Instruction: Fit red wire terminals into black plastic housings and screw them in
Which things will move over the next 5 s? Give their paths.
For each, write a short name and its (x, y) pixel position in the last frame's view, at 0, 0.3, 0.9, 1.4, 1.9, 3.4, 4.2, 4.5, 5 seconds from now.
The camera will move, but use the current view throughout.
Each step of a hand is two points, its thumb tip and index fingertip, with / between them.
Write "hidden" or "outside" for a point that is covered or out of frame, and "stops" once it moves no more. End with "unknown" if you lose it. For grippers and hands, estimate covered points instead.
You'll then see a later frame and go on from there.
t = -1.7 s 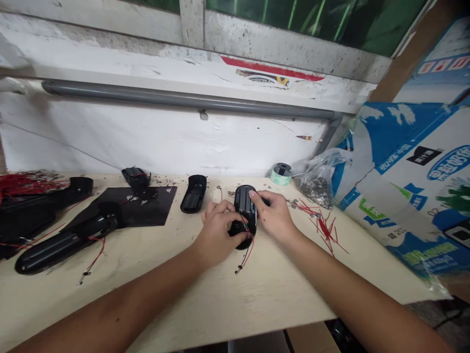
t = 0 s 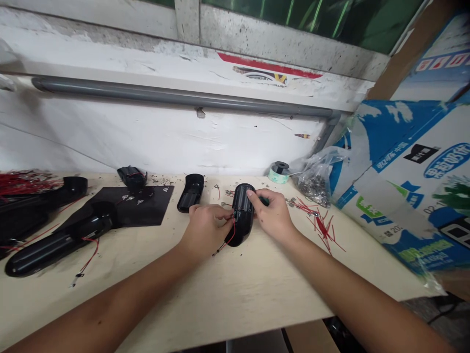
black plastic housing: (241, 214) (242, 213) (241, 213) (247, 206) (244, 208) (241, 212) stops
red and black wire with terminals: (231, 234) (232, 233) (232, 233) (239, 225) (234, 231) (231, 233) (235, 237) (233, 236) (242, 236)
left hand: (232, 218)/(237, 224) (232, 217)/(235, 221) (231, 219)/(236, 227) (234, 220)/(242, 208) (231, 216)/(238, 215) (231, 215)/(235, 213) (232, 217)/(235, 217) (231, 216)/(237, 222) (235, 215)/(237, 201)
right hand: (247, 191)/(252, 207) (249, 190)/(254, 206) (247, 192)/(252, 207) (255, 185)/(254, 199) (251, 187)/(252, 202) stops

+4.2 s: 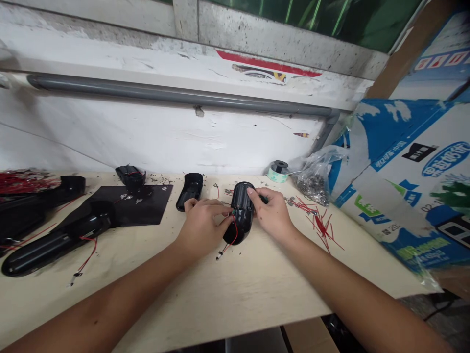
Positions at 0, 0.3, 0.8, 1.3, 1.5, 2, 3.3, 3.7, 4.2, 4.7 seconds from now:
black plastic housing: (240, 212) (240, 213) (240, 212) (240, 215) (237, 211) (236, 215) (249, 194) (252, 193) (240, 214) (241, 222)
red and black wire with terminals: (234, 235) (232, 235) (240, 235) (245, 237) (244, 231) (244, 231) (231, 203) (228, 201) (218, 240) (217, 245)
left hand: (231, 216)/(234, 215) (229, 215)/(235, 221) (234, 214)/(235, 200) (239, 217)/(245, 208) (236, 213)/(241, 207) (234, 207)/(235, 213) (227, 201)/(223, 198) (220, 201)/(219, 201) (233, 208)/(236, 208) (238, 215)/(240, 212)
right hand: (248, 188)/(250, 204) (247, 190)/(250, 205) (250, 188)/(250, 201) (242, 198)/(243, 201) (237, 209)/(234, 200) (234, 210)/(232, 204) (248, 189)/(250, 187) (255, 184)/(250, 185) (239, 202)/(234, 201) (237, 213)/(234, 203)

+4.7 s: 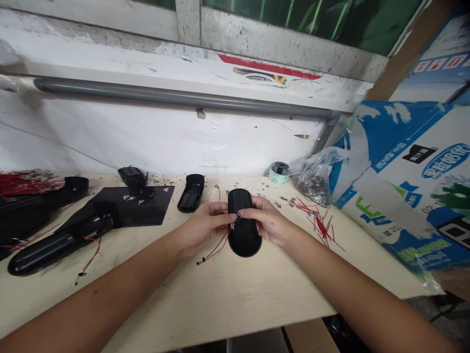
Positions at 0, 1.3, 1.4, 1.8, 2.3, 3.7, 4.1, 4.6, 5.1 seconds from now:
black plastic housing: (242, 223) (241, 211) (241, 212) (242, 212) (242, 208) (239, 223) stops
red and black wire with terminals: (218, 246) (229, 207) (230, 210) (231, 213) hidden (220, 254) (219, 257) stops
left hand: (239, 216)/(241, 213) (235, 214)/(234, 200) (232, 213)/(236, 204) (234, 217)/(241, 209) (239, 220)/(245, 209) (239, 215)/(242, 211) (239, 218)/(242, 213) stops
right hand: (238, 214)/(235, 204) (243, 200)/(244, 206) (243, 200)/(244, 207) (243, 198)/(244, 202) (247, 196)/(247, 198) (240, 205)/(236, 203) (238, 206)/(235, 207) (241, 205)/(235, 203) (236, 218)/(229, 207)

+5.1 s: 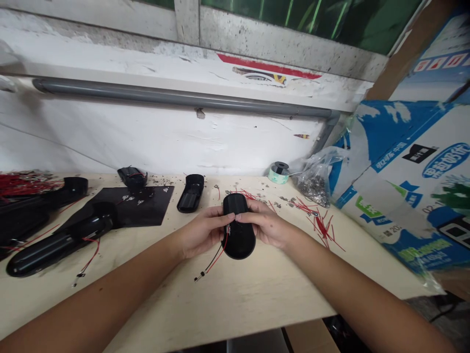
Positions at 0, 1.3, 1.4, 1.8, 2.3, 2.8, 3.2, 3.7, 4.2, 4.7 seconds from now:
red and black wire with terminals: (217, 257) (213, 255) (213, 255) (213, 255) (216, 256) (222, 248) (222, 254) (224, 260) (218, 253) (219, 253)
small green-handled screwdriver: hidden hidden hidden hidden hidden (275, 192) (264, 206) (262, 204) (259, 204) (259, 208)
left hand: (236, 216)/(242, 215) (239, 217)/(241, 219) (239, 218)/(241, 219) (240, 218)/(242, 218) (233, 211)/(241, 209) (233, 206)/(230, 204) (235, 209)/(230, 199) (234, 214)/(232, 198) (230, 215)/(226, 199) (226, 204)/(231, 205)
right hand: (236, 218)/(229, 208) (237, 214)/(231, 209) (237, 215)/(230, 209) (237, 215)/(230, 208) (236, 230)/(228, 207) (264, 196)/(265, 192) (259, 209)/(256, 211) (258, 206)/(255, 208) (252, 207)/(252, 206) (247, 203)/(242, 202)

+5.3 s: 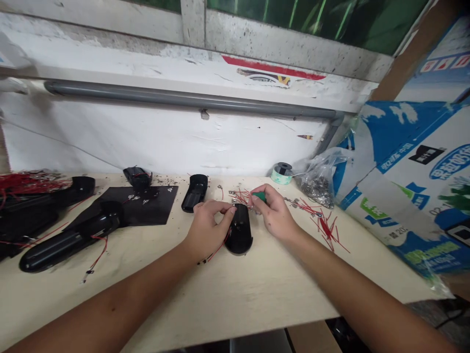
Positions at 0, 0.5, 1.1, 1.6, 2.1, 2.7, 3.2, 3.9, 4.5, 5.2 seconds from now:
red and black wire with terminals: (211, 255) (226, 256) (246, 261) (252, 261) (252, 259) (250, 261) (243, 265) (241, 263) (225, 265) (214, 257)
small green-handled screwdriver: (258, 197) (251, 203) (247, 205) (246, 210) (244, 210) (247, 211) (256, 201) (258, 204) hidden hidden
left hand: (234, 209)/(237, 215) (236, 215)/(239, 222) (236, 215)/(237, 222) (235, 216)/(236, 222) (235, 216)/(235, 224) (238, 218)/(240, 226) (238, 212)/(237, 201) (237, 208)/(235, 210) (237, 209)/(236, 212) (237, 216)/(241, 223)
right hand: (252, 195)/(253, 194) (244, 204)/(240, 203) (242, 205)/(241, 206) (239, 207)/(242, 214) (238, 207)/(239, 210) (241, 211)/(243, 217) (247, 196)/(250, 205) (249, 203)/(246, 203) (241, 220)/(249, 229) (243, 214)/(249, 221)

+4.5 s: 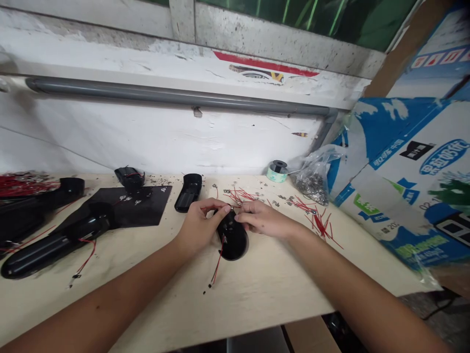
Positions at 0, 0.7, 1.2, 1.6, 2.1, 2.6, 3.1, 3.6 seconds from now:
black plastic housing: (232, 233) (232, 227) (232, 227) (233, 228) (234, 217) (227, 213) (224, 217) (225, 220)
red and black wire with terminals: (218, 265) (207, 257) (209, 258) (209, 260) (211, 246) (206, 242) (202, 248) (201, 251)
small green-handled screwdriver: hidden hidden hidden hidden hidden (248, 210) (237, 213) (238, 217)
left hand: (230, 208)/(229, 211) (230, 215)/(234, 222) (230, 216)/(232, 222) (232, 217)/(234, 221) (227, 210)/(224, 194) (229, 204)/(232, 199) stops
right hand: (235, 219)/(243, 228) (237, 214)/(243, 220) (238, 213)/(245, 220) (237, 213)/(244, 219) (240, 205)/(247, 210) (242, 203)/(242, 202) (234, 205)/(232, 201) (229, 210)/(234, 209)

